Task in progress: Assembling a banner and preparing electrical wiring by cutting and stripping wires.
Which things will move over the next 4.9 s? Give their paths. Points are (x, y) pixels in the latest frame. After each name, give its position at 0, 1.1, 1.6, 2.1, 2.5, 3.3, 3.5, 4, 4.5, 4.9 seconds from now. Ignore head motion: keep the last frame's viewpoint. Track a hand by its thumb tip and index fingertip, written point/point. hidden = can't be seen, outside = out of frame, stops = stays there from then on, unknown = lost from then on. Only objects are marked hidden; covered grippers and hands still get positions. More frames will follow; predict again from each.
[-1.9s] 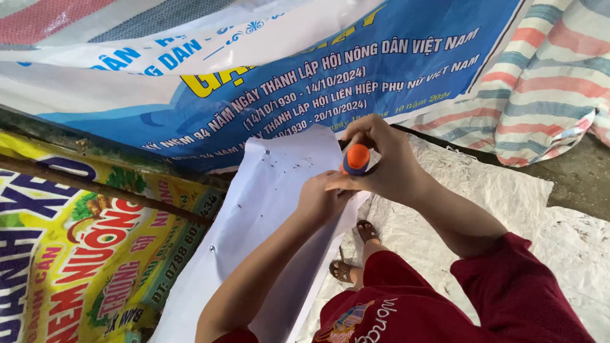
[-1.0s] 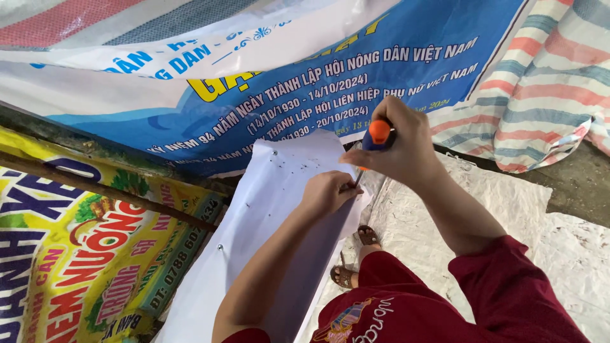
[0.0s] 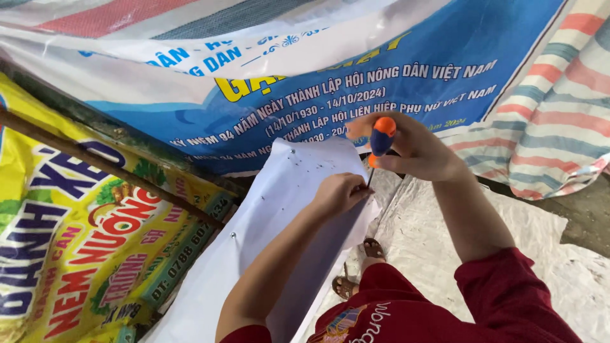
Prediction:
orange and blue screwdriver: (377, 150) (375, 151) (361, 151) (366, 134) (357, 113) (355, 87) (355, 87) (363, 97) (366, 91) (364, 87)
left hand: (368, 194)/(364, 192) (362, 190)/(357, 188) (361, 187)/(359, 189) (359, 182)/(353, 176) (350, 173)/(343, 167) (338, 161)/(332, 155) (342, 158)/(334, 153) (348, 152)/(341, 147) stops
right hand: (368, 158)/(360, 124) (362, 160)/(367, 130) (354, 162)/(344, 122) (330, 146)/(357, 110) (325, 117)/(349, 92) (334, 86)/(343, 82) (336, 87)/(343, 83) (343, 99)/(351, 92) (348, 93)/(356, 88) (345, 90)/(355, 83)

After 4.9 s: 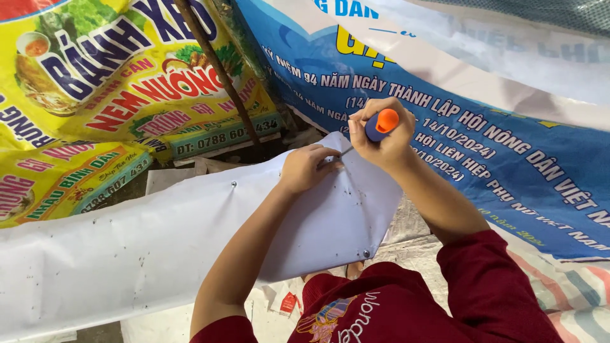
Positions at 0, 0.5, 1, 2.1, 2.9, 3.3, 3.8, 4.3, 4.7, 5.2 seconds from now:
orange and blue screwdriver: (372, 131) (361, 115) (364, 112) (347, 116) (336, 116) (337, 130) (336, 133) (354, 121) (348, 122) (354, 117)
left hand: (340, 166)/(338, 156) (343, 165)/(340, 155) (343, 162)/(342, 154) (338, 152)/(334, 139) (339, 142)/(319, 153) (345, 157)/(328, 156) (339, 155)/(324, 161) (355, 151)/(348, 141) (352, 145)/(347, 140) (354, 143)/(343, 131)
right hand: (352, 119)/(367, 121) (351, 113)/(353, 89) (337, 128)/(352, 109) (330, 120)/(351, 85) (314, 118)/(327, 86) (329, 144)/(324, 95) (320, 133)/(327, 116) (327, 130)/(342, 104) (339, 133)/(330, 89) (333, 127)/(351, 98)

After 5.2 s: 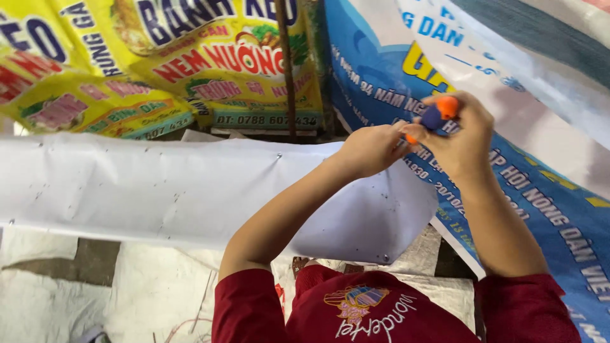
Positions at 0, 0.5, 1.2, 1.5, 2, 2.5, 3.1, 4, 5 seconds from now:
orange and blue screwdriver: (426, 124) (444, 130) (364, 180) (336, 198) (296, 223) (261, 195) (286, 118) (232, 119) (288, 111)
left hand: (412, 150)/(403, 136) (341, 158)/(352, 139) (162, 143)/(171, 146) (126, 145)/(136, 141) (151, 146)/(149, 147) (156, 139)/(164, 135) (150, 134)/(157, 133) (235, 146)/(244, 145) (295, 152)/(283, 148)
right hand: (402, 127)/(430, 105) (432, 117)/(452, 101) unknown

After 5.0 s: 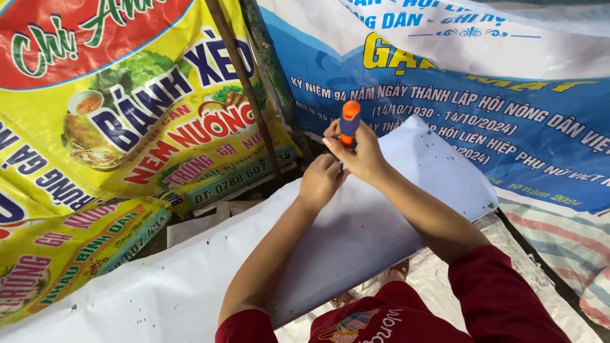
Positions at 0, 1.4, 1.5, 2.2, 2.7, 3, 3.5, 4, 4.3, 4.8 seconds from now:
orange and blue screwdriver: (348, 131) (338, 125) (343, 126) (351, 128) (330, 119) (340, 124) (361, 120) (393, 127) (395, 169) (308, 181)
left hand: (351, 171)/(337, 173) (340, 173)/(338, 169) (341, 173)/(341, 168) (340, 172)/(334, 166) (338, 169)/(336, 165) (338, 171)/(336, 164) (279, 164)/(279, 146) (213, 242)/(212, 231) (219, 242)/(212, 225) (229, 230)/(225, 223)
right hand: (326, 141)/(336, 134) (325, 145)/(325, 120) (329, 144)/(323, 114) (320, 149)/(335, 139) (332, 130)/(326, 115) (322, 145)/(336, 115) (344, 126)/(345, 145) (379, 131)/(374, 131) (421, 147)/(408, 160) (306, 192)/(303, 200)

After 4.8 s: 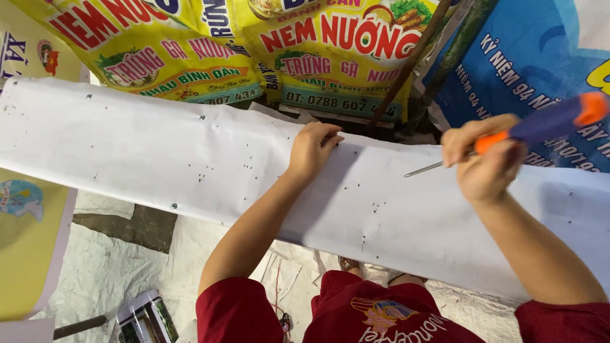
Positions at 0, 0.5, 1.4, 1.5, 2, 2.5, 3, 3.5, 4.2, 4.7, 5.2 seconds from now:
orange and blue screwdriver: (510, 136) (480, 163) (395, 90) (388, 86) (387, 82) (387, 88) (385, 92) (388, 93) (389, 92) (368, 82) (363, 89)
left hand: (340, 139)/(340, 131) (341, 141)/(340, 135) (338, 149)/(347, 123) (336, 145)/(346, 124) (338, 147)/(352, 131) stops
right hand: (511, 146)/(468, 154) (459, 182)/(433, 167) (380, 94)/(367, 94) (373, 91)/(361, 91) (372, 90)/(359, 90) (371, 94)/(360, 92) (369, 101)/(358, 97) (373, 100)/(361, 101) (380, 104)/(365, 103) (375, 93)/(348, 86) (339, 113)/(355, 93)

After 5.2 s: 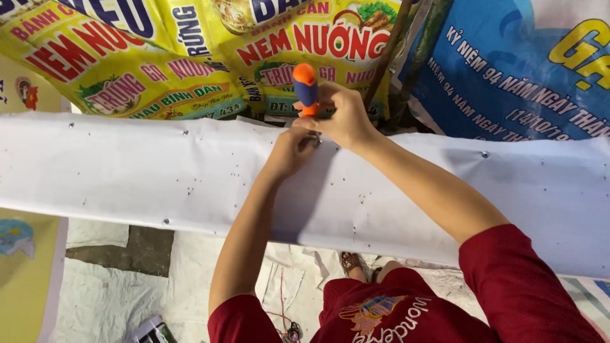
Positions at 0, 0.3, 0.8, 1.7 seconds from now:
orange and blue screwdriver: (308, 98) (312, 103) (316, 108) (304, 121)
left hand: (312, 148)/(316, 140) (322, 146)/(321, 139) (324, 139)/(324, 142) (310, 160)/(312, 157)
right hand: (289, 122)/(301, 102) (284, 120)/(305, 97) (315, 119)/(304, 99) (297, 135)/(287, 102)

